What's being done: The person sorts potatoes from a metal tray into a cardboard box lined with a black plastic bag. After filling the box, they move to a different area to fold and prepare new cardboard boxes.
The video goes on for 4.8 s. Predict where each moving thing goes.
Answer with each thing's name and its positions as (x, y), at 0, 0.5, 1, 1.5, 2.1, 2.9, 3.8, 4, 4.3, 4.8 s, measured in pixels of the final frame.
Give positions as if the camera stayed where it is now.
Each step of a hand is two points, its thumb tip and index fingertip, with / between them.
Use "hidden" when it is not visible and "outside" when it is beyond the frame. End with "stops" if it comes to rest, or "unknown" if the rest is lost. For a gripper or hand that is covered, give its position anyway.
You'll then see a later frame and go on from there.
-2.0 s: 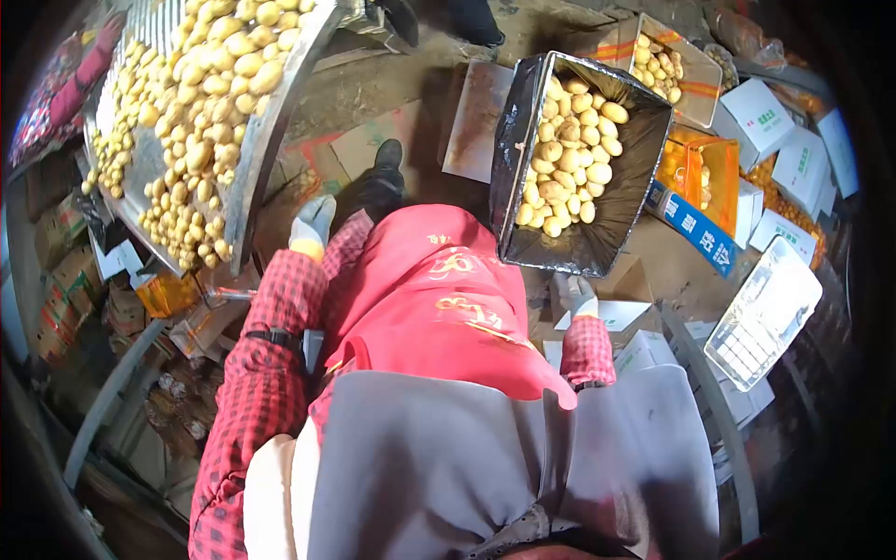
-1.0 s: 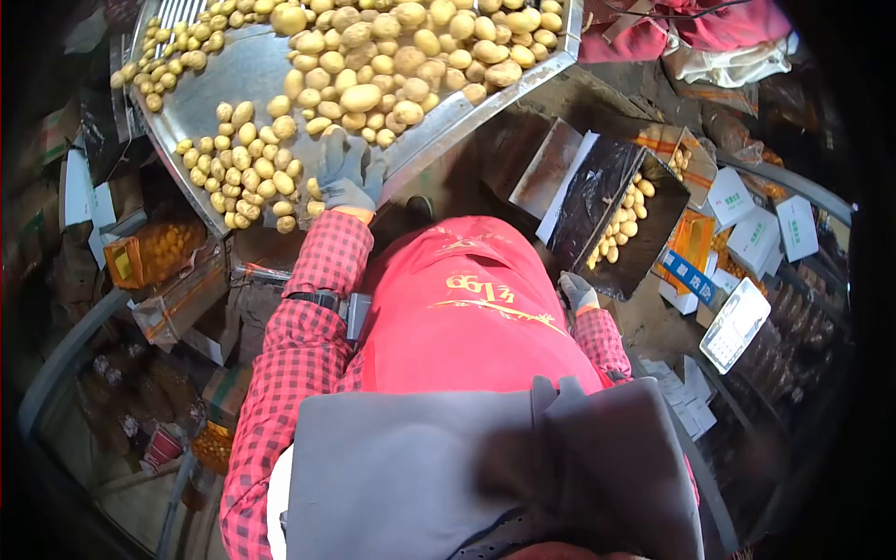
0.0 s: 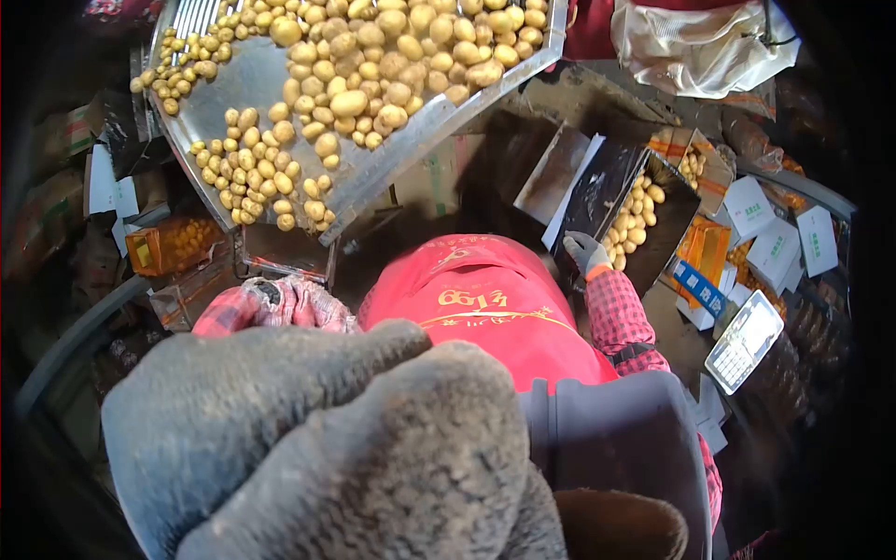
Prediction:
flattened cardboard sheet: (427, 175) (427, 175) (427, 175) (427, 175) (427, 175) (444, 227) (407, 235) (407, 237) (398, 238) (398, 241)
round yellow potato: hidden hidden hidden hidden hidden hidden hidden hidden (458, 210) (488, 214)
left hand: (545, 408)/(487, 447) (431, 308)/(405, 315) (413, 318)/(402, 320) (436, 320)/(432, 321) (477, 337)/(478, 342) (458, 267)/(450, 262) (432, 248)/(429, 244) (432, 250)/(429, 245) (427, 257)/(425, 254) (425, 260)/(425, 256)
right hand: (565, 240)/(567, 234) (526, 309)/(531, 305) (510, 303)/(513, 301) (532, 285)/(533, 281) (511, 263)/(511, 260) (484, 244)/(486, 243) (480, 207)/(487, 200) (457, 212)/(457, 204) (435, 234)/(432, 225) (457, 212)/(459, 209)

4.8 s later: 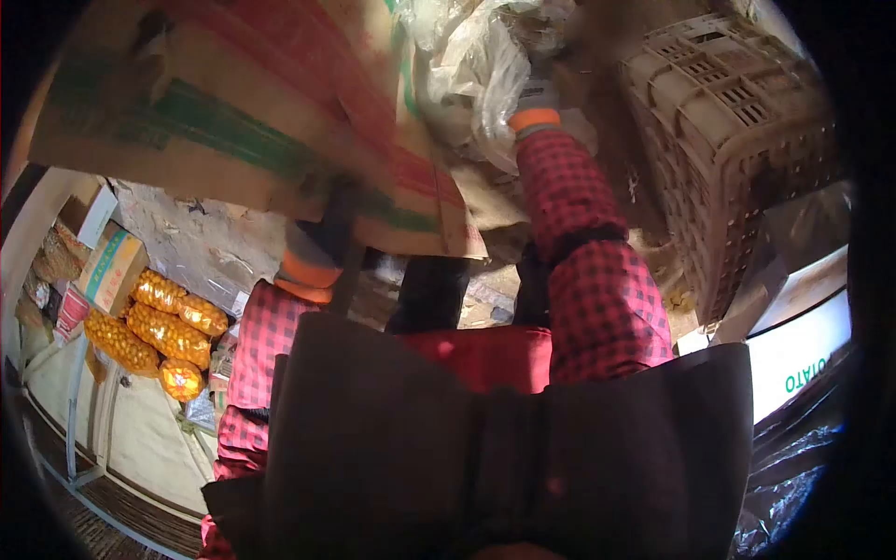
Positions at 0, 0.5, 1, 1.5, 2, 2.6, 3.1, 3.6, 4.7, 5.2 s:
flattened cardboard sheet: (259, 119) (465, 74) outside stops
round yellow potato: (586, 123) (634, 171) (680, 364) outside hidden hidden hidden hidden hidden hidden
left hand: (345, 194)/(351, 176) (512, 201)/(496, 152) (425, 389)/(412, 363) outside/(294, 529) unknown
right hand: (498, 67)/(502, 61) (638, 163)/(635, 162) (584, 362)/(582, 352) outside unknown

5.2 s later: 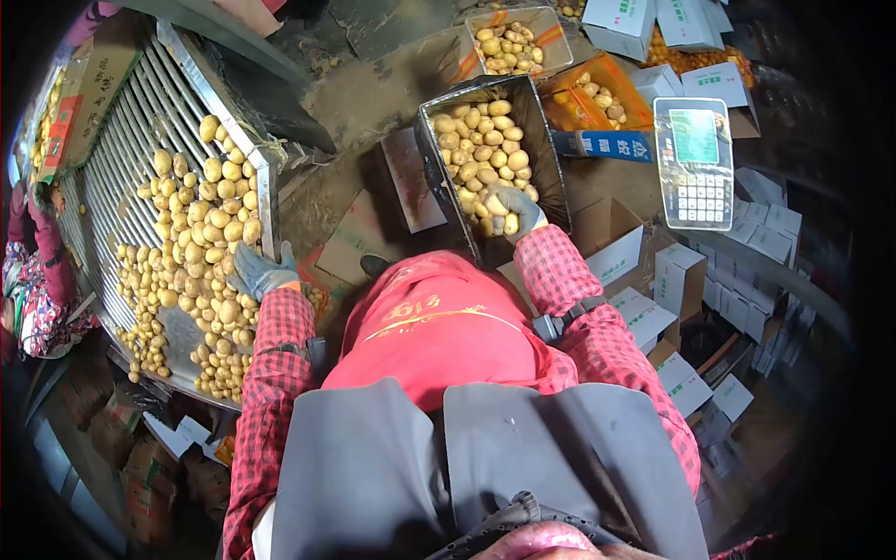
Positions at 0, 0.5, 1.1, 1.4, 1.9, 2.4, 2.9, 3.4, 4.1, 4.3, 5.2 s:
handful of small potatoes: hidden hidden (317, 309) (336, 395) hidden hidden hidden hidden hidden hidden hidden
tan potato: hidden hidden hidden hidden hidden hidden (201, 311) (251, 303) (268, 301) (273, 301) hidden
yellow potato: hidden hidden hidden hidden hidden hidden hidden (185, 309) (215, 301) (255, 261) hidden
left hand: (287, 247)/(240, 243) (294, 257)/(247, 245) (307, 311)/(319, 297) (321, 397)/(321, 386) (277, 404)/(275, 420) (238, 305)/(222, 298) (198, 315)/(184, 307) (191, 313)/(179, 305) (235, 324)/(205, 291) (254, 316)/(235, 278) (201, 319)/(186, 318)
right hand: (500, 190)/(491, 196) (556, 156)/(527, 158) (413, 184)/(405, 181) (409, 203)/(408, 204) (358, 215)/(364, 219) (297, 238)/(305, 241) (202, 302)/(210, 286) (228, 285)/(238, 291) (220, 311)/(217, 306) (251, 285)/(246, 284) (258, 229)/(260, 214)

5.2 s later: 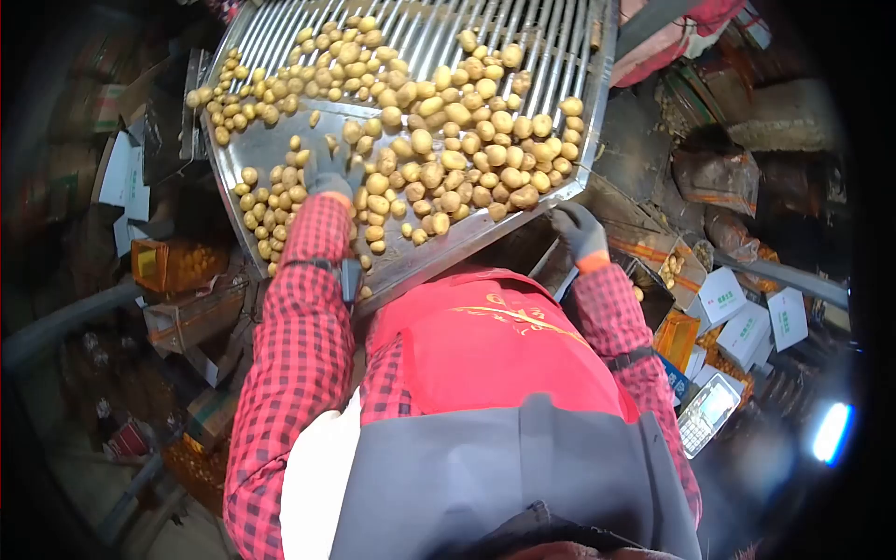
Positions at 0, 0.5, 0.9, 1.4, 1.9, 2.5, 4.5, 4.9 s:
brownish potato: hidden hidden (480, 197) (463, 206) (508, 235) (560, 275) hidden hidden
brownish potato: hidden hidden hidden (446, 185) (511, 208) (557, 245) hidden hidden
left hand: (361, 165)/(346, 143) (360, 224)/(354, 201) (394, 160)/(390, 138) (421, 163)/(421, 148) (437, 139)/(420, 114) (447, 155)/(445, 130) (422, 236)/(396, 196) (397, 246)/(378, 217)
right hand: (557, 217)/(557, 206) (423, 172)/(422, 157) (480, 162)/(467, 164) (454, 183)/(439, 170) (531, 195)/(496, 187) (597, 245)/(568, 228) (597, 249)/(586, 252) (526, 186)/(519, 196)

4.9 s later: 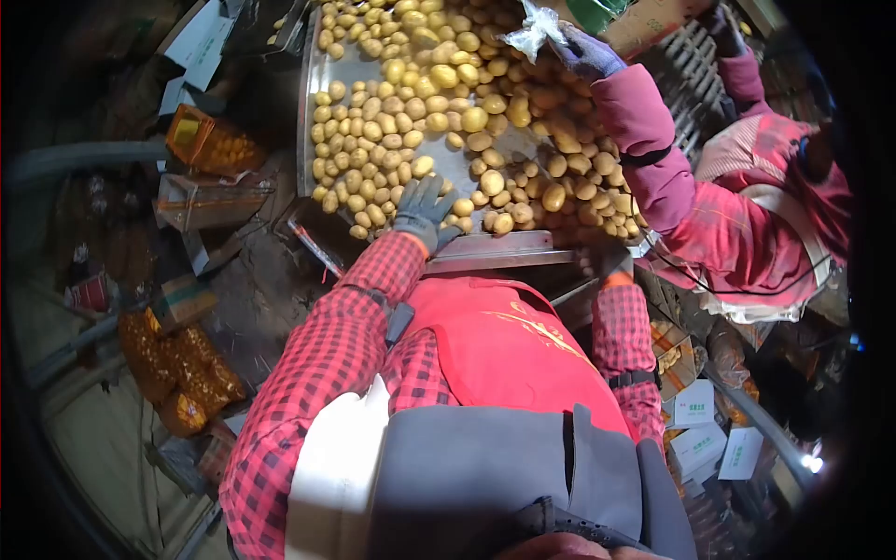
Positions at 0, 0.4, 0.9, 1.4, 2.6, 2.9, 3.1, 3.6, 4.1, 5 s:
round golden potato: hidden hidden hidden hidden hidden (476, 168) (514, 213) (534, 178) (493, 195) (546, 255)
large oval yellow potato: hidden hidden hidden hidden hidden hidden hidden (459, 47) (493, 166) (575, 271)
left hand: (457, 224)/(453, 189) (369, 136)/(352, 118) (391, 187)/(388, 159) (411, 182)/(409, 155) (437, 121)/(421, 99) (490, 165)/(491, 135) (467, 116)/(468, 83) (455, 75)/(453, 50) (489, 184)/(499, 156) (486, 173)/(491, 168)
right hand: (596, 226)/(584, 233) (585, 190)/(589, 195) (595, 188)/(598, 194) (597, 207)/(594, 211) (477, 167)/(483, 160) (491, 147)/(472, 143) (526, 186)/(504, 191) (538, 152)/(523, 155) (502, 166)/(479, 163) (579, 233)/(551, 215)

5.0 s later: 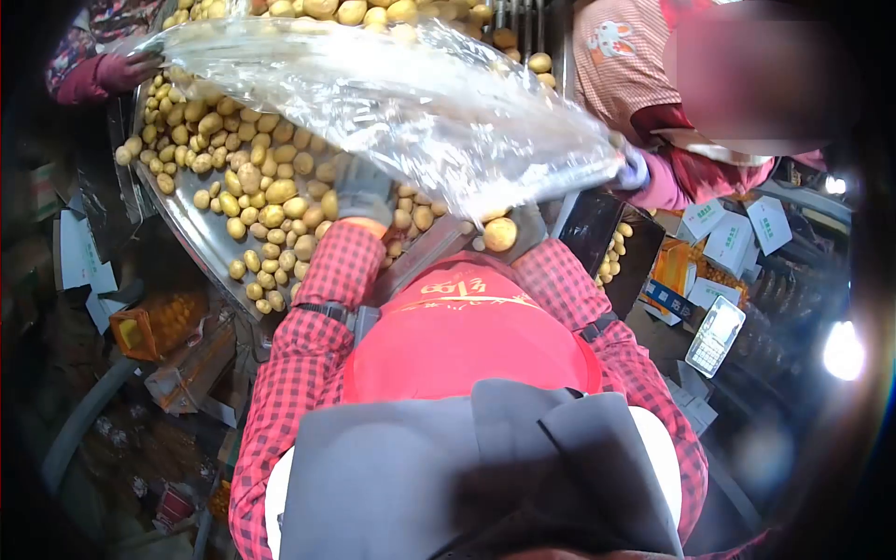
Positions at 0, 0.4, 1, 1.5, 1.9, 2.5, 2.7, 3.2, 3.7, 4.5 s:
round golden potato: (500, 234) (584, 266) (599, 335) hidden hidden hidden hidden hidden hidden hidden
large oval yellow potato: (536, 228) (579, 238) (604, 321) (701, 286) hidden hidden hidden hidden hidden hidden
left hand: (392, 194)/(391, 183) (429, 228)/(415, 193) (483, 236)/(499, 202) (484, 235)/(496, 203) (487, 236)/(499, 204) (508, 237)/(523, 210) (488, 240)/(497, 209) (385, 273)/(336, 244) (315, 272)/(270, 257) (324, 194)/(296, 162)
right hand: (516, 192)/(479, 192) (606, 227)/(571, 225) (622, 317)/(611, 306) (697, 300)/(687, 289) (606, 289)/(592, 288) (607, 289)/(596, 284) (612, 280)/(600, 279) (494, 202)/(493, 195) (419, 198)/(408, 165) (355, 195)/(349, 211)

